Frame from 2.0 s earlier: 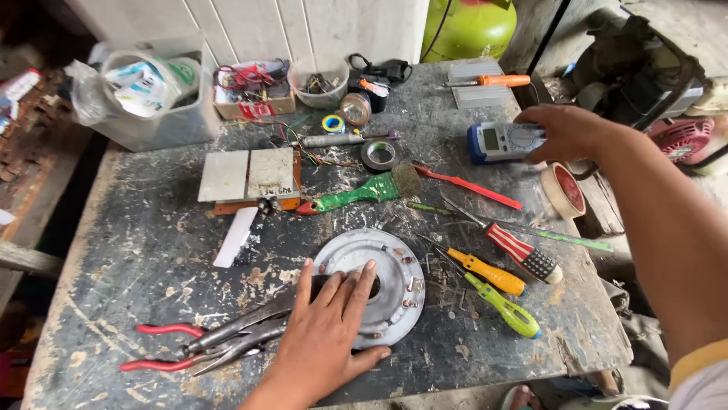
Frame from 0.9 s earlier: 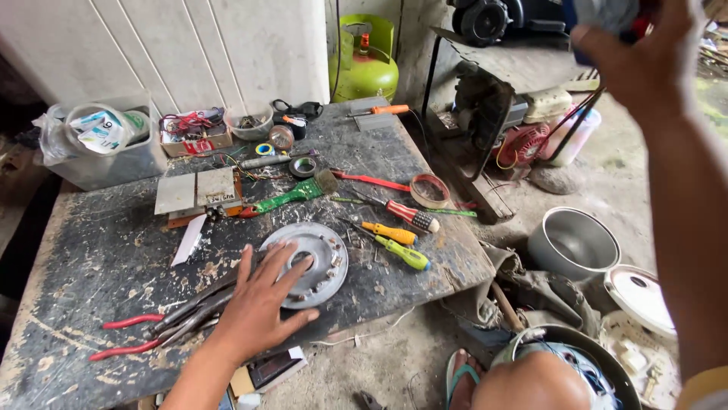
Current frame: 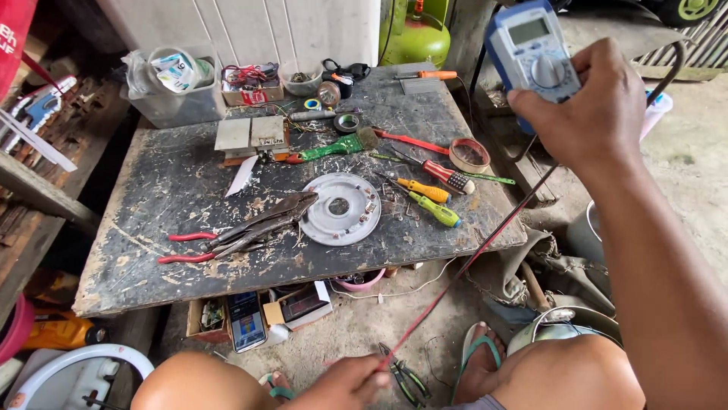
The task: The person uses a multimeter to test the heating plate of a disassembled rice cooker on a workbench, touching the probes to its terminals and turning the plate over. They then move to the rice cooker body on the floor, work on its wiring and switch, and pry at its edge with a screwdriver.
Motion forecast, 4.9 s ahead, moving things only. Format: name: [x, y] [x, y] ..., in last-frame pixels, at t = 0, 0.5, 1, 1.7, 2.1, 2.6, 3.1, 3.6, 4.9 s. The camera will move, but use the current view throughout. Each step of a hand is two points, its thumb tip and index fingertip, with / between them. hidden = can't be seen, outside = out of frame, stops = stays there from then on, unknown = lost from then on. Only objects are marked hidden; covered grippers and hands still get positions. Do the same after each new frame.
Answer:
blue and grey digital multimeter: [535, 59] [445, 247] [427, 206] [424, 207] [430, 211] [435, 212] stops
left hand: [385, 377]/[381, 375] [354, 327]/[349, 327] [366, 316]/[367, 309] [360, 304]/[360, 308] [384, 307]/[382, 306] [420, 264]/[414, 264] [422, 274]/[422, 263] [421, 276]/[422, 263] [366, 328]/[359, 302]
right hand: [518, 98]/[575, 75] [442, 268]/[464, 239] [408, 223]/[444, 201] [424, 211]/[415, 198] [438, 213]/[424, 199] [445, 209]/[431, 202] [427, 210]/[443, 207] [434, 203]/[446, 211] [400, 310]/[392, 300]

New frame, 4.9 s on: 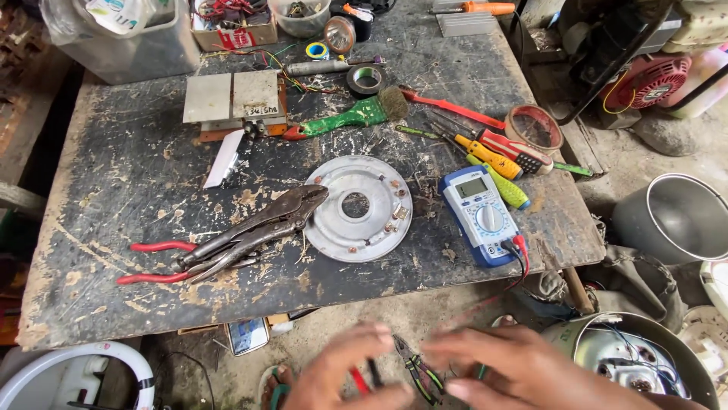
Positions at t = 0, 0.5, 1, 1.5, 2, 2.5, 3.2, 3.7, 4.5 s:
red test probe: [359, 380] [357, 319] [369, 278] [372, 286] [366, 278] [376, 246] [390, 240] stops
black test probe: [374, 374] [432, 314] [411, 292] [409, 286] [425, 305] [452, 245] [441, 223] [435, 221] [424, 233]
left hand: [402, 400]/[394, 369] [401, 358]/[399, 326] [338, 288]/[356, 278] [332, 294]/[353, 286] [362, 298]/[364, 277] [381, 251]/[378, 238] [382, 257]/[389, 229] [391, 251]/[391, 231] [392, 261]/[395, 230]
right hand: [455, 393]/[439, 367] [422, 324]/[411, 295] [424, 319]/[422, 303] [422, 316]/[415, 298] [424, 309]/[417, 293] [437, 246]/[434, 230] [428, 228]/[426, 213] [419, 223]/[418, 210] [418, 236]/[417, 219]

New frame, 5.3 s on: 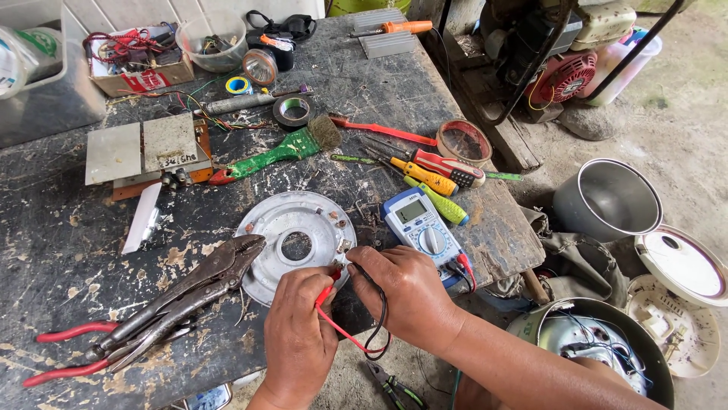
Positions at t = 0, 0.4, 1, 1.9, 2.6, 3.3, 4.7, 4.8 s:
red test probe: [326, 292] [324, 292] [327, 289] [324, 291] [324, 290] [325, 289] [300, 274] [301, 277]
black test probe: [362, 271] [374, 268] [376, 263] [374, 269] [373, 268] [373, 267] [385, 294] [384, 294]
left hand: [333, 298]/[328, 277] [331, 297]/[325, 278] [330, 297]/[326, 278] [330, 297]/[324, 279] [329, 296]/[325, 278] [329, 296]/[323, 279] [299, 277]/[293, 267] [302, 278]/[296, 269]
right hand: [354, 276]/[353, 259] [360, 274]/[359, 258] [358, 267]/[359, 261] [358, 270]/[359, 260] [359, 271]/[360, 260] [360, 271]/[361, 260] [371, 297]/[368, 284] [369, 297]/[366, 284]

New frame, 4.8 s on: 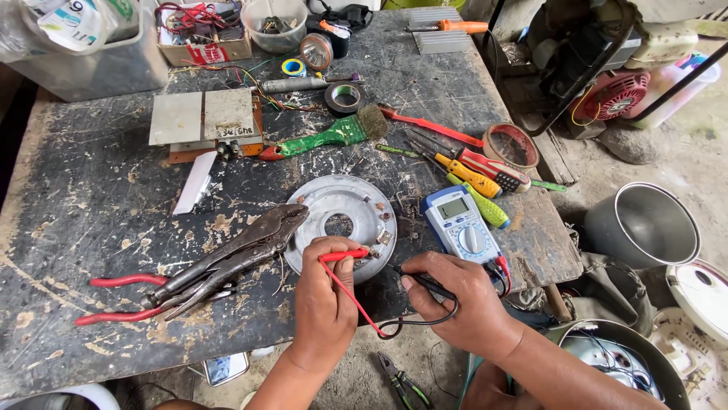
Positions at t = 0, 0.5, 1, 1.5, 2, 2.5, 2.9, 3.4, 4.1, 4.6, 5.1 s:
red test probe: [347, 255] [359, 262] [362, 262] [362, 263] [351, 273] [347, 269] [347, 270] [346, 270] [351, 294] [425, 391] [377, 381]
black test probe: [424, 282] [425, 277] [435, 248] [433, 235] [417, 298] [407, 289] [407, 289] [406, 286] [426, 311] [422, 349] [386, 355]
left hand: [348, 256]/[343, 247] [365, 267]/[362, 251] [366, 266]/[365, 255] [366, 266]/[364, 257] [353, 275]/[354, 267] [349, 274]/[353, 261] [349, 274]/[353, 262] [350, 273]/[353, 265] [355, 300]/[353, 283] [397, 403]/[400, 384] [340, 320]/[348, 301]
right hand: [409, 284]/[408, 271] [407, 281]/[404, 267] [417, 253]/[415, 241] [410, 243]/[410, 237] [406, 295]/[406, 280] [413, 296]/[409, 277] [414, 295]/[410, 279] [413, 294]/[410, 276] [417, 315]/[409, 297] [449, 398]/[421, 364] [401, 316]/[393, 298]

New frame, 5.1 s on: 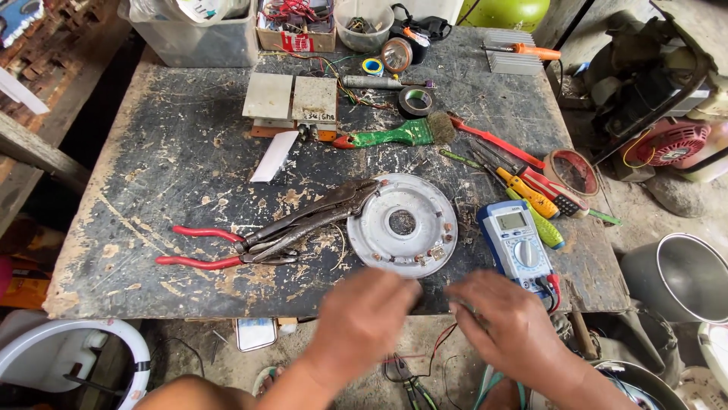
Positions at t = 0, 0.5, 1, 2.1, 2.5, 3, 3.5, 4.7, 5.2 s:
round metal heating plate: [402, 224] [406, 224] [416, 213] [405, 200] [406, 184] [398, 209] [398, 208] [413, 197] [410, 196]
red test probe: [411, 363] [371, 337] stops
black test probe: [417, 352] [383, 347] stops
metal locking pliers: [309, 222] [334, 201] [327, 200] [280, 251] stops
left hand: [399, 303]/[412, 286] [324, 215]/[324, 195] [307, 223]/[310, 201] [398, 198]/[437, 197] [363, 188]/[347, 169] [360, 208]/[354, 188] [365, 209]/[357, 178] [360, 187]/[372, 189] [355, 187]/[365, 181]
right hand: [454, 312]/[448, 294] [423, 286]/[423, 256] [441, 274]/[448, 238] [434, 263]/[434, 243] [467, 225]/[463, 192] [451, 225]/[445, 229] [447, 232]/[442, 237] [487, 205]/[469, 213] [483, 209]/[467, 217]

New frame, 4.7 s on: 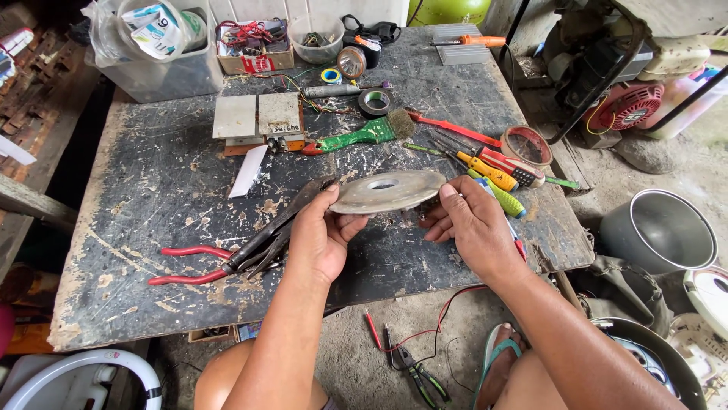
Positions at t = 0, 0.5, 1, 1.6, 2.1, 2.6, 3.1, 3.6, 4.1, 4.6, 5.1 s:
round metal heating plate: [386, 191] [382, 191] [378, 190] [387, 188] [392, 217] [393, 220] [393, 221] [391, 223] [390, 225] [376, 235] [391, 230]
left hand: [331, 188]/[344, 188] [326, 189]/[337, 183] [327, 192]/[331, 173] [334, 200]/[332, 184] [318, 220]/[329, 210] [324, 217]/[329, 208] [326, 217]/[329, 208] [328, 214]/[328, 209] [330, 224]/[331, 208] [321, 223]/[326, 200] [326, 216]/[331, 211]
right hand: [446, 187]/[434, 197] [443, 191]/[432, 201] [437, 201]/[430, 200] [437, 209]/[449, 208] [466, 217]/[457, 204] [467, 221]/[464, 210] [467, 225]/[462, 215] [464, 228]/[458, 218] [461, 235]/[455, 221] [445, 267]/[428, 248] [462, 246]/[444, 224]

